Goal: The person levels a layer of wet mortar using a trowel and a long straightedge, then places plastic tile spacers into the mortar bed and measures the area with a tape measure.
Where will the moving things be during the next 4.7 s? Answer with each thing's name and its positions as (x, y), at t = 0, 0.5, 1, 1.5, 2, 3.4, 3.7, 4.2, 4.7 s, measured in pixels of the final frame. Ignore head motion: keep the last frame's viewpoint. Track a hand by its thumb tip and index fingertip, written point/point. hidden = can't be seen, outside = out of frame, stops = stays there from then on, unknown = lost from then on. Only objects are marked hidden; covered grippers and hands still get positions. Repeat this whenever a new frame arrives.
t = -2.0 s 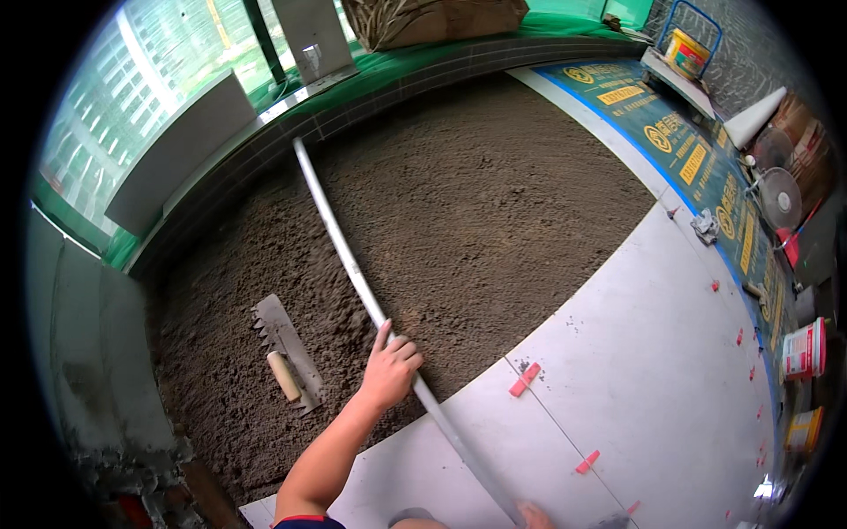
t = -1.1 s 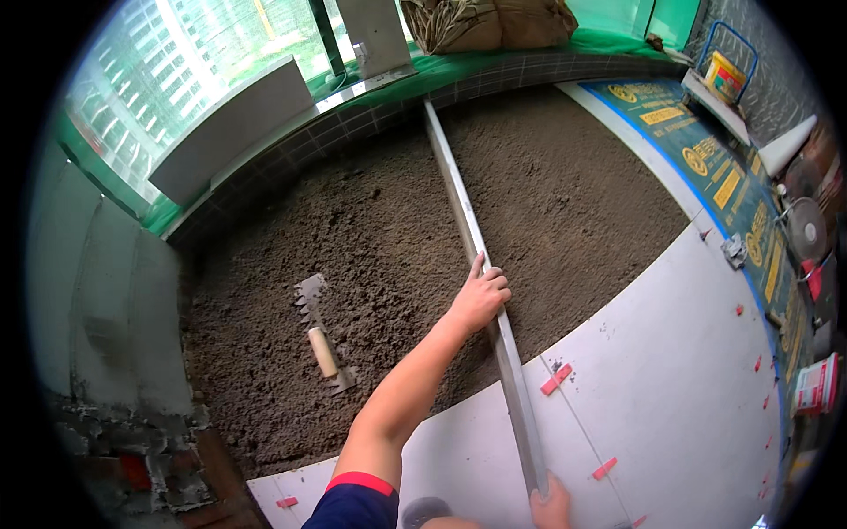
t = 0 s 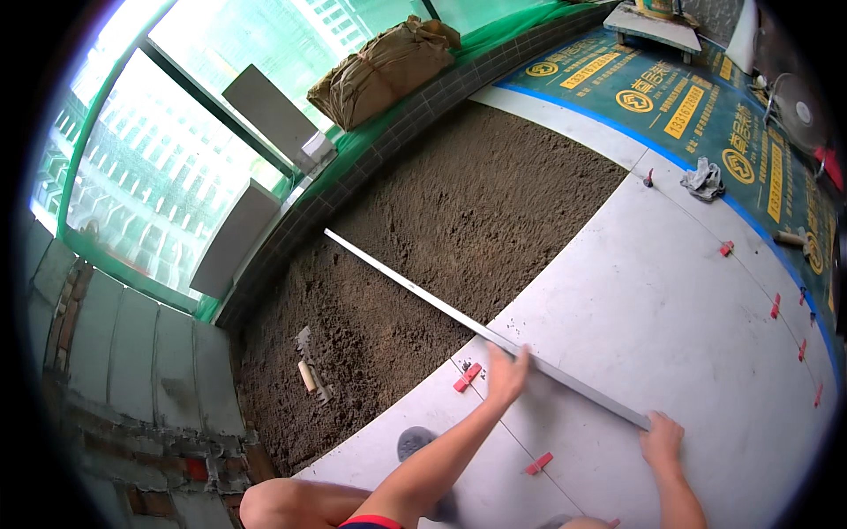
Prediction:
long aluminum straightedge: (487, 333) (502, 270) (548, 228) (507, 255) (496, 270) (505, 256) (536, 232) (533, 238) (466, 343)
left hand: (523, 352)/(486, 341) (540, 288)/(500, 283) (594, 263)/(553, 245) (544, 279)/(511, 271) (542, 298)/(506, 291) (542, 276)/(509, 270) (575, 259)/(539, 246) (565, 260)/(531, 251) (503, 359)/(477, 358)
right hand: (641, 432)/(649, 420) (629, 375)/(638, 365) (647, 383)/(660, 375) (624, 388)/(632, 369) (624, 410)/(630, 387) (623, 378)/(631, 365) (636, 376)/(647, 366) (640, 373)/(647, 354) (622, 430)/(620, 411)

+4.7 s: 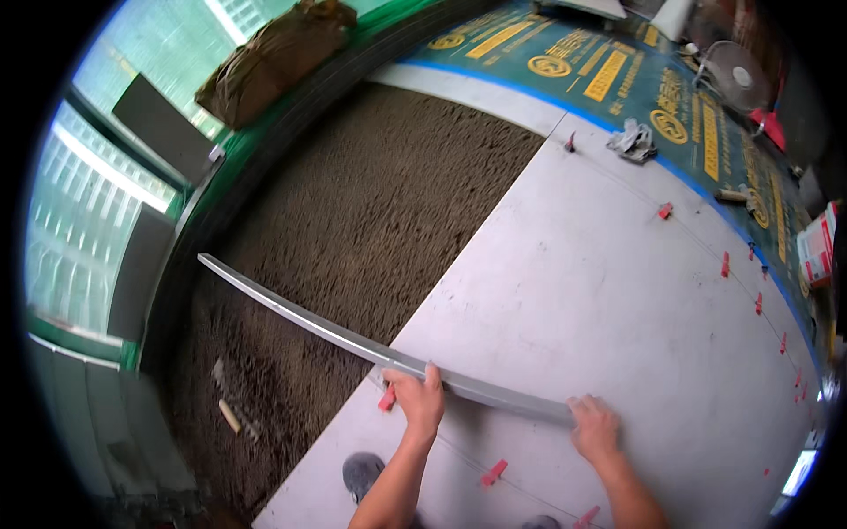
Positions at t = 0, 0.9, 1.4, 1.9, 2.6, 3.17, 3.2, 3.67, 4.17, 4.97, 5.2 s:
long aluminum straightedge: (384, 356) (533, 239) (689, 280) (703, 275) (727, 319) (740, 267) (739, 264) (743, 219) stops
notched trowel with wooden handle: (232, 403) (232, 403) (232, 403) (232, 403) (232, 403) (220, 399) (218, 401) (146, 361) (269, 210) (405, 84) (395, 86)
left hand: (431, 364)/(402, 365) (608, 377)/(575, 341) (525, 427)/(527, 383) (391, 383)/(389, 349) (288, 475)/(283, 471) (240, 402)/(243, 404) (237, 405)/(239, 407) (180, 376)/(179, 373) (313, 250)/(329, 242) (507, 291)/(503, 275) (518, 289)/(511, 284)
right hand: (580, 419)/(575, 400) (600, 471)/(626, 434) (642, 456)/(681, 435) (649, 446)/(685, 433) (679, 442)/(712, 434) (682, 441)/(702, 423) (683, 436)/(702, 417) (513, 298)/(510, 268) (292, 277)/(305, 237) (411, 86)/(417, 79) (399, 86)/(405, 81)

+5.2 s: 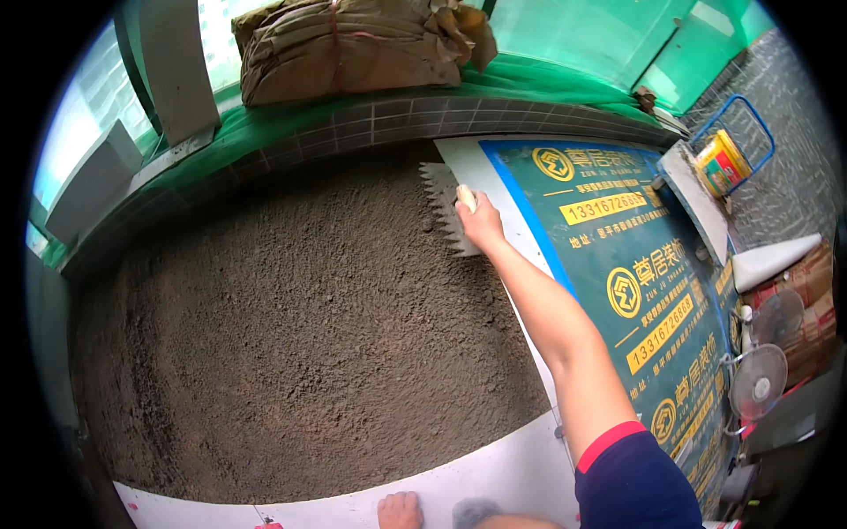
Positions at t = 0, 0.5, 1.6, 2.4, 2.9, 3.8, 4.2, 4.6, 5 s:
notched trowel with wooden handle: (453, 208) (445, 181) (476, 224) (524, 344) (532, 359) (388, 422) (474, 427) (492, 425) (497, 417)
left hand: (416, 507)/(413, 500) (422, 506)/(418, 498) (427, 502)/(422, 495) (418, 498)/(413, 487) (419, 498)/(413, 488) (407, 459)/(398, 456) (487, 452)/(466, 441) (494, 447)/(487, 436) (494, 442)/(491, 429)
right hand: (458, 204)/(471, 196) (449, 175)/(462, 169) (483, 224)/(494, 218) (537, 356)/(545, 360) (545, 379)/(553, 378) (421, 506)/(416, 481) (445, 527)/(440, 521) stops

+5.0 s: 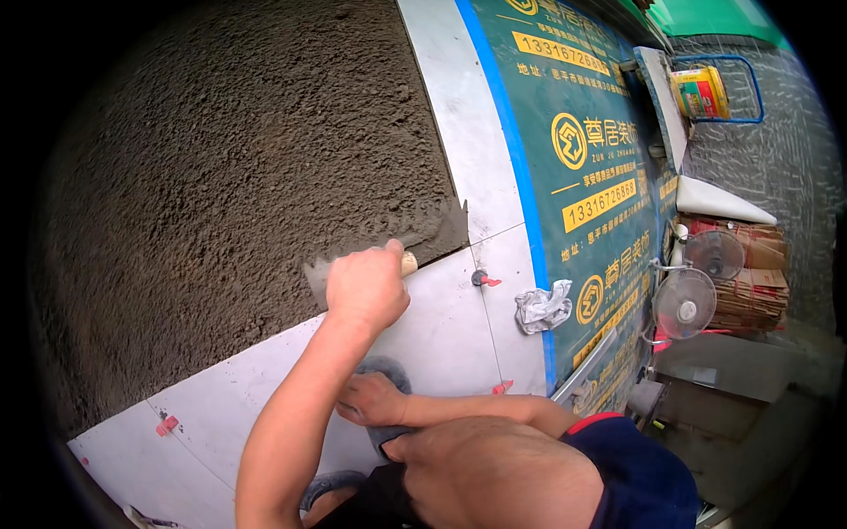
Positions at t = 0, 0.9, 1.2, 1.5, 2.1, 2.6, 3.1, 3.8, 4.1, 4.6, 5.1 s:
notched trowel with wooden handle: (394, 249) (391, 254) (350, 279) (279, 307) (166, 371) (138, 383) (111, 465) (171, 494) stops
left hand: (390, 282)/(386, 264) (399, 277)/(400, 269) (370, 297)/(368, 290) (292, 335)/(292, 323) (167, 396)/(165, 387) (133, 409)/(130, 399) (133, 487)/(128, 483) (205, 528)/outside (197, 525)/(192, 524) (197, 528)/outside outside
right hand: (337, 403)/(336, 395) (338, 401)/(337, 393) (342, 399)/(335, 388) (341, 396)/(337, 390) (342, 389)/(339, 386) (344, 389)/(341, 386) (346, 376)/(345, 372) (363, 329)/(365, 312) (395, 305)/(395, 291) (384, 363)/(395, 355) (383, 362)/(388, 353)

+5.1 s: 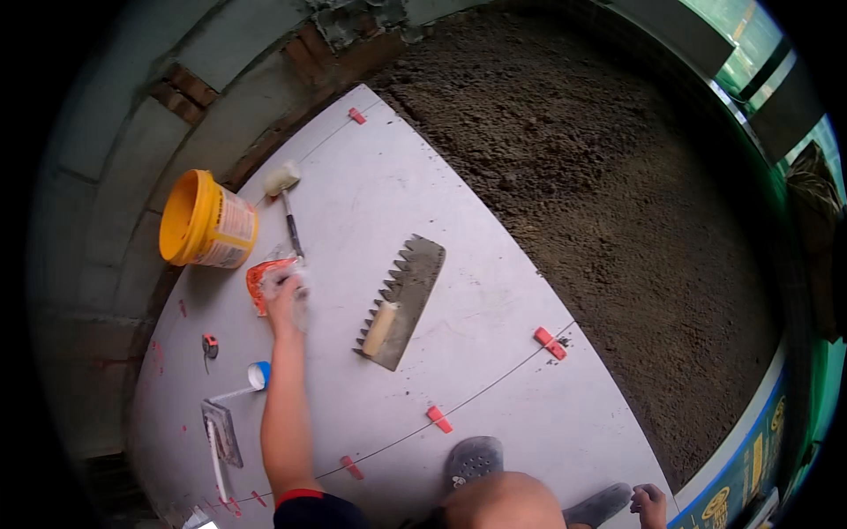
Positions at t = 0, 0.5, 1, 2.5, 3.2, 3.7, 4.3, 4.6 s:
bunch of clear plastic tile spacers: hidden (658, 365) (670, 425) (657, 479) (661, 472) stops
left hand: (295, 280)/(287, 270) (641, 363)/(666, 324) (679, 428)/(669, 425) (666, 482)/(661, 482) (671, 476)/(666, 476) stops
right hand: (640, 491)/(634, 490) (672, 447)/(677, 414) (660, 439)/(666, 430) (691, 474)/(689, 479) (700, 464)/(698, 470) (685, 482)/(684, 487) (691, 475)/(692, 480) (698, 477)/(701, 476)

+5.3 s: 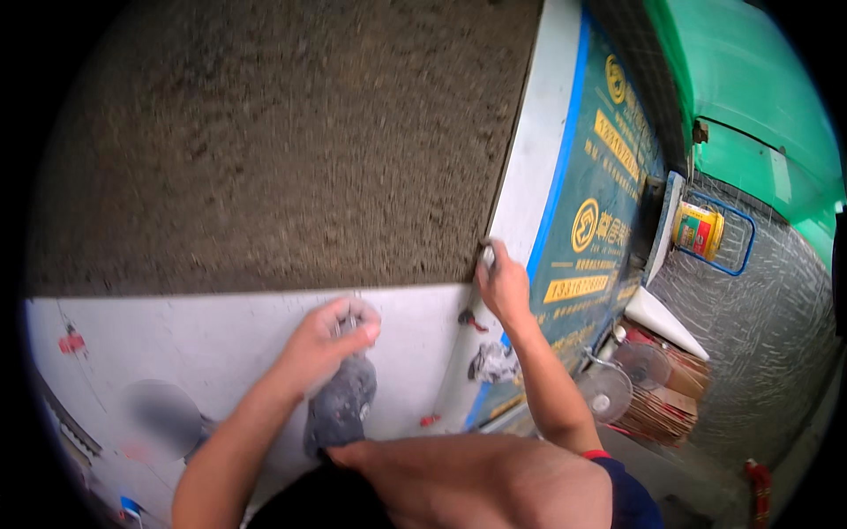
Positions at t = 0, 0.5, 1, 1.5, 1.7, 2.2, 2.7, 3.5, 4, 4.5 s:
bunch of clear plastic tile spacers: (348, 324) (387, 324) (376, 286) (359, 274) (356, 288) (349, 301) (342, 314) (319, 300) (404, 137) (429, 53)
clear plastic tile spacer: hidden hidden (427, 255) (430, 156) (502, 96) (528, 90) (530, 76) stops
clear plastic tile spacer: hidden hidden hidden (386, 148) (358, 190) stops
left hand: (375, 331)/(373, 327) (383, 303)/(386, 300) (375, 256)/(379, 252) (383, 266)/(384, 263) (380, 283)/(381, 277) unknown
right hand: (483, 263)/(491, 245) (392, 337)/(399, 308) (443, 250)/(439, 239) (453, 175)/(446, 162) (519, 102)/(523, 97) (535, 76)/(544, 86) (537, 75)/(546, 75) (556, 90)/(562, 101) (551, 145)/(567, 148) (553, 146)/(569, 145)

